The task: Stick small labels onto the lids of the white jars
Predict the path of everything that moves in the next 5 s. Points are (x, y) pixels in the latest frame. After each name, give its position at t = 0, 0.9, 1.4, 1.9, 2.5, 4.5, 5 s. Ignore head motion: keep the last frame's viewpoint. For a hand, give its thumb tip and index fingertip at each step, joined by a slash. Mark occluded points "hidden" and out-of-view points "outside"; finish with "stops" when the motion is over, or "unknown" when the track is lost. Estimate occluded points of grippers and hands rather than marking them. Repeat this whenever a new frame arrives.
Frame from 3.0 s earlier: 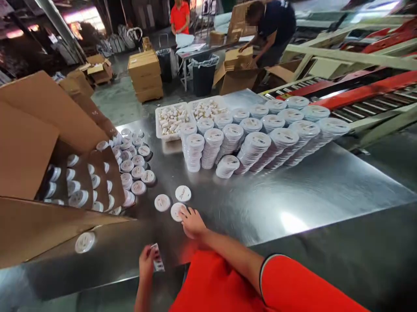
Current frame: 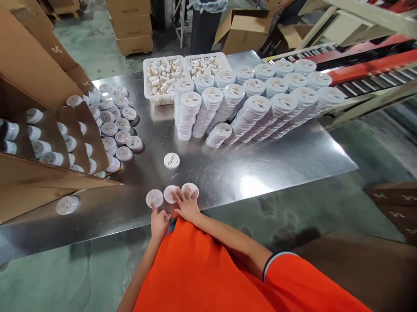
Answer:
round white jar: (171, 160) (171, 160) (171, 160) (171, 161) (209, 179) (205, 188) (205, 188)
round white jar: hidden hidden hidden hidden hidden (185, 157) (234, 181)
strip of small labels: hidden (170, 215) (170, 213) (170, 213) (164, 212) hidden (178, 219)
right hand: (175, 209)/(173, 192) (191, 199)/(188, 180) (171, 200)/(166, 189) (174, 171)/(166, 157) (216, 175)/(215, 176) (188, 154)/(182, 156) (237, 181)/(239, 180)

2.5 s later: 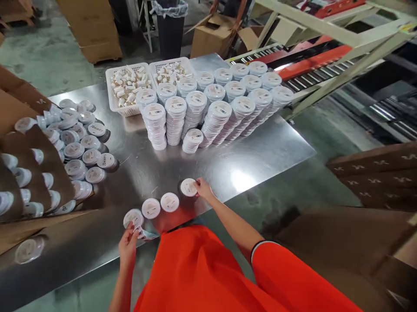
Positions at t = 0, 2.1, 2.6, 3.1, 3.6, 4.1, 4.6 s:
round white jar: (189, 186) (185, 197) stops
round white jar: hidden (161, 170) (211, 184) (202, 188) stops
strip of small labels: (145, 234) hidden (158, 241) (173, 242) (194, 223) (205, 210) (212, 215)
right hand: (194, 182)/(194, 183) (160, 167)/(155, 170) (214, 185)/(217, 182) (210, 199)/(202, 186) (206, 199)/(202, 188) (207, 210)/(209, 211) (214, 199)/(213, 202)

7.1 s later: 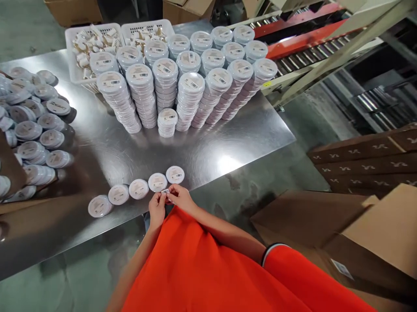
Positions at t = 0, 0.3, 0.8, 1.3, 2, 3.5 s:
strip of small labels: (166, 196) (166, 200) (163, 205) (163, 205) (162, 202) hidden
left hand: (165, 193)/(165, 199) (162, 194)/(161, 204) (160, 200)/(163, 203) (158, 201)/(164, 202) (165, 194)/(165, 187) unknown
right hand: (167, 195)/(169, 195) (165, 194)/(166, 197) (164, 183)/(164, 185) (163, 184)/(163, 185) (170, 176)/(167, 179) (149, 189)/(149, 192)

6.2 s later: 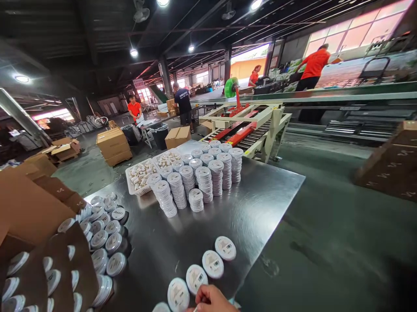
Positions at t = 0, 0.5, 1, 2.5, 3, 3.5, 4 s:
right hand: outside/(198, 309) outside (184, 292)/(185, 299) outside/(180, 311) outside outside outside

